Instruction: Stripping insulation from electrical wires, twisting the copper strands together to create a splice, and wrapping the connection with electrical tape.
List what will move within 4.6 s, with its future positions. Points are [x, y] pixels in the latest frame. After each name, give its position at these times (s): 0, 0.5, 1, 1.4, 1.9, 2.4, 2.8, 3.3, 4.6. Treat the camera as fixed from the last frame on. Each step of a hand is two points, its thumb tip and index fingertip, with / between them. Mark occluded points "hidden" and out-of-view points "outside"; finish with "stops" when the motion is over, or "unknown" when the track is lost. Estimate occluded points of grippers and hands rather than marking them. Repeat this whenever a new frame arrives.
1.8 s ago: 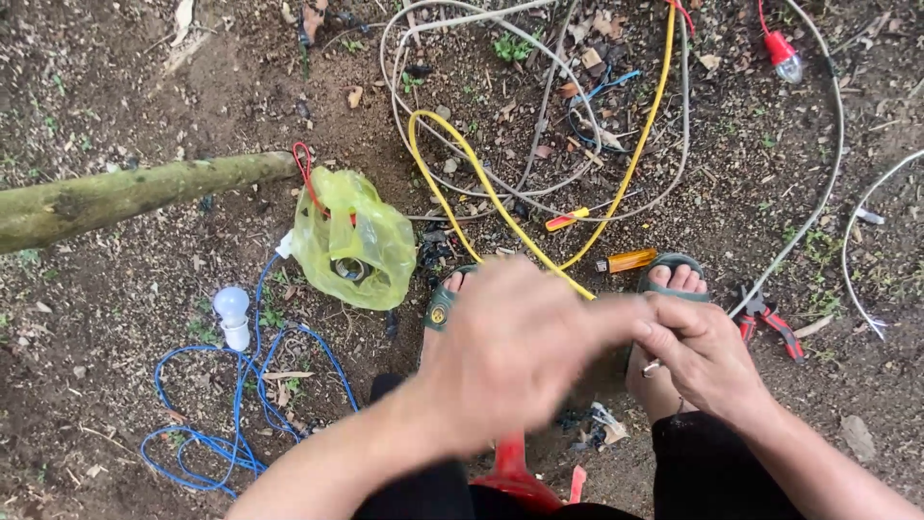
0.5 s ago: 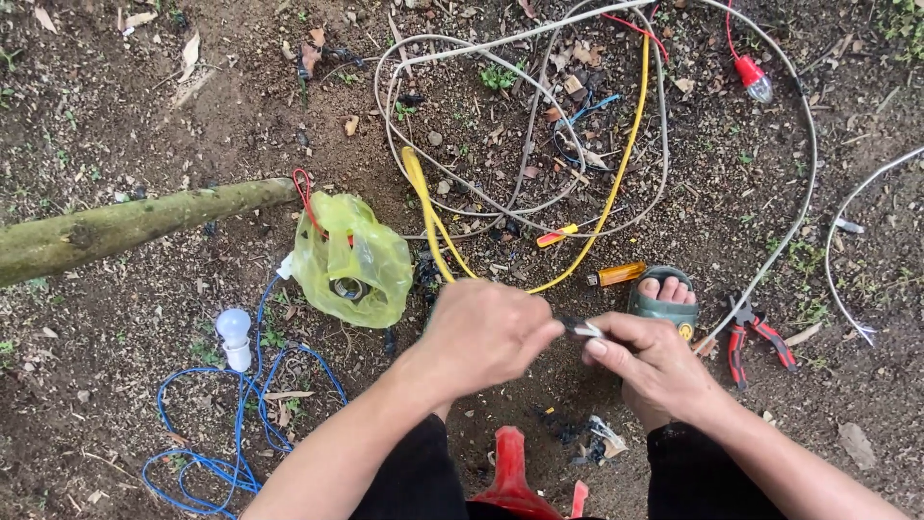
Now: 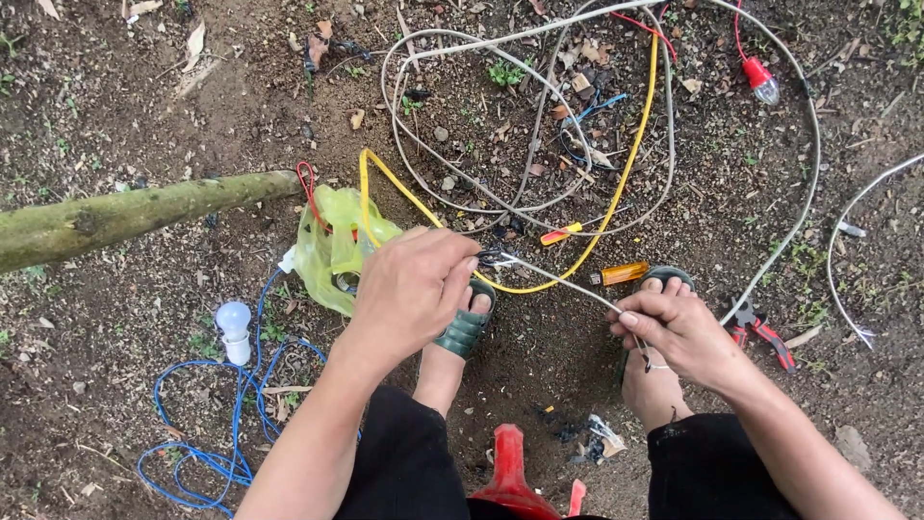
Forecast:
yellow cable: [426, 212] [431, 213] [470, 264] [470, 255] [439, 217] [518, 229] [519, 281] [520, 280] [540, 158]
long grey cable: [505, 39] [510, 37] [506, 38] [507, 37] [512, 37] [508, 40] [506, 34] [526, 31] [399, 97]
left hand: [466, 259]/[478, 258] [457, 246]/[451, 268] [580, 336]/[575, 339] [580, 356]/[570, 343] [546, 303]/[535, 298] [458, 241]/[453, 243] [546, 353]/[549, 357] [568, 388]/[584, 361] [219, 174]/[218, 151]
right hand: [622, 315]/[609, 323] [603, 332]/[595, 340] [597, 349]/[579, 343] [600, 355]/[599, 351] [647, 325]/[630, 323] outside/[913, 251] [832, 256]/[845, 226] [647, 254]/[645, 234] [647, 326]/[656, 285]

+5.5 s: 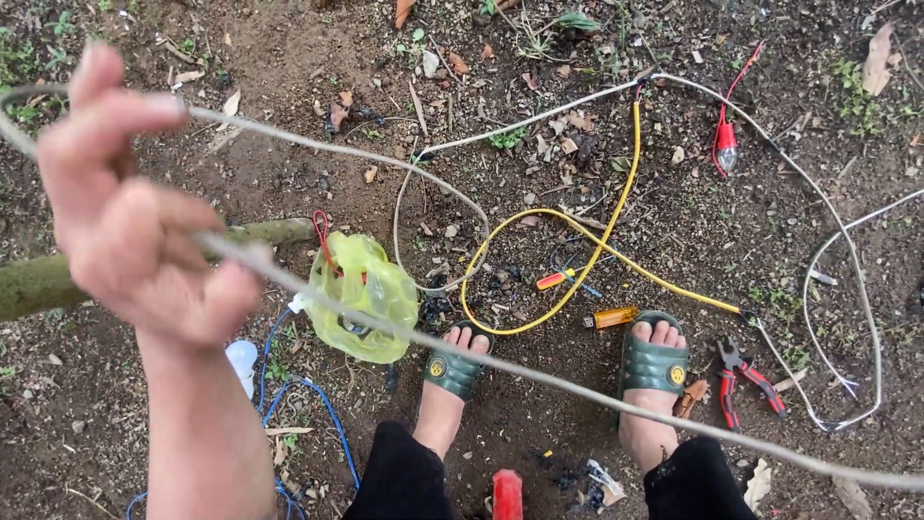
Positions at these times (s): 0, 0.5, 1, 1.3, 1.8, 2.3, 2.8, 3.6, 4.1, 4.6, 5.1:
long grey cable: [390, 162] [456, 89] [464, 101] [469, 105] [455, 94] [444, 95] [451, 95] [443, 94] [439, 93] [445, 96] [454, 95]
small bulb in red socket: [725, 146] [725, 146] [725, 146] [725, 146] [708, 145] [507, 341] [495, 333] [488, 329] [471, 304] [332, 330] [343, 284]
short red wire: [622, 104] [622, 104] [622, 104] [622, 104] [622, 104] [622, 104] [696, 142] [612, 151] [425, 312] [270, 348] hidden
left hand: [250, 241]/[214, 214] [559, 283]/[551, 225] [372, 195]/[396, 179] [454, 276]/[483, 283] [460, 294]/[486, 300] [502, 325]/[509, 340] [487, 323]/[501, 345] [482, 331]/[498, 341] [472, 320]/[486, 308] [308, 338]/[324, 334] [337, 302]/[315, 290]
right hand: [641, 332]/[652, 325] [695, 382]/[669, 343] [574, 396]/[533, 383] [695, 221]/[700, 189] [689, 180]/[698, 162] [543, 361]/[534, 351] [697, 190]/[712, 193] [641, 178]/[655, 148] [506, 325]/[498, 321] [517, 354]/[512, 347] [524, 375]/[516, 359]

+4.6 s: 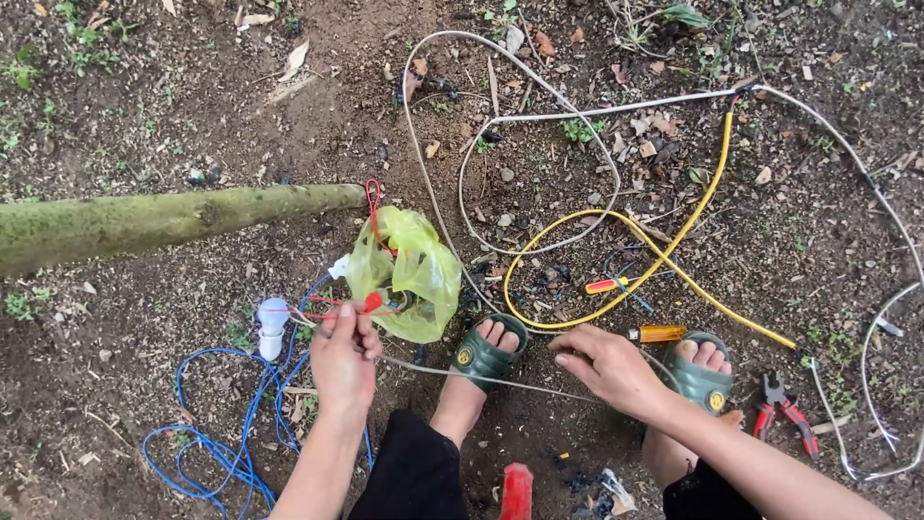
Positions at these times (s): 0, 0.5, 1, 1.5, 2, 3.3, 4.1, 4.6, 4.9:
long grey cable: [534, 77] [538, 77] [552, 82] [577, 99] [598, 100] outside [381, 361] [514, 323] [491, 300]
small bulb in red socket: [375, 302] [387, 256] hidden hidden hidden hidden hidden hidden hidden
left hand: [350, 306]/[366, 305] [380, 274]/[358, 258] [598, 403]/[593, 422] [626, 409]/[613, 399] [643, 378]/[632, 398] outside outside [685, 504]/outside [699, 478]/[686, 512]
right hand: [558, 354]/[552, 346] [560, 376]/[553, 358] [600, 369]/[580, 330] [635, 406]/[641, 405] [650, 411]/[644, 418] outside outside [798, 514]/[826, 488] [693, 494]/[713, 479]

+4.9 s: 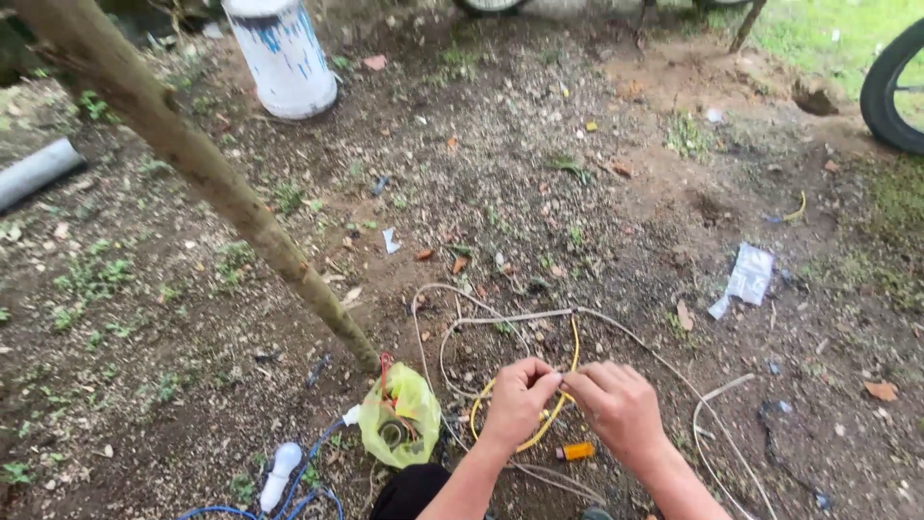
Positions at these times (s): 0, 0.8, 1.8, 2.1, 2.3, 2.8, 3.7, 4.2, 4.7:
long grey cable: [476, 302] [472, 313] [480, 311] [475, 307] [473, 309] [456, 308] [462, 298] stops
blue cable: [289, 503] [289, 503] [289, 503] [289, 503] [289, 503] [289, 503] [289, 503] outside outside
left hand: [560, 375]/[559, 389] [562, 386]/[559, 396] [567, 382]/[564, 392] [574, 388]/[570, 398] [577, 390]/[573, 400] [582, 377]/[582, 355] outside outside outside
right hand: [562, 387]/[567, 379] [567, 390]/[580, 401] [576, 386]/[574, 365] [579, 395]/[579, 395] [583, 395]/[585, 415] [617, 372]/[620, 380] unknown

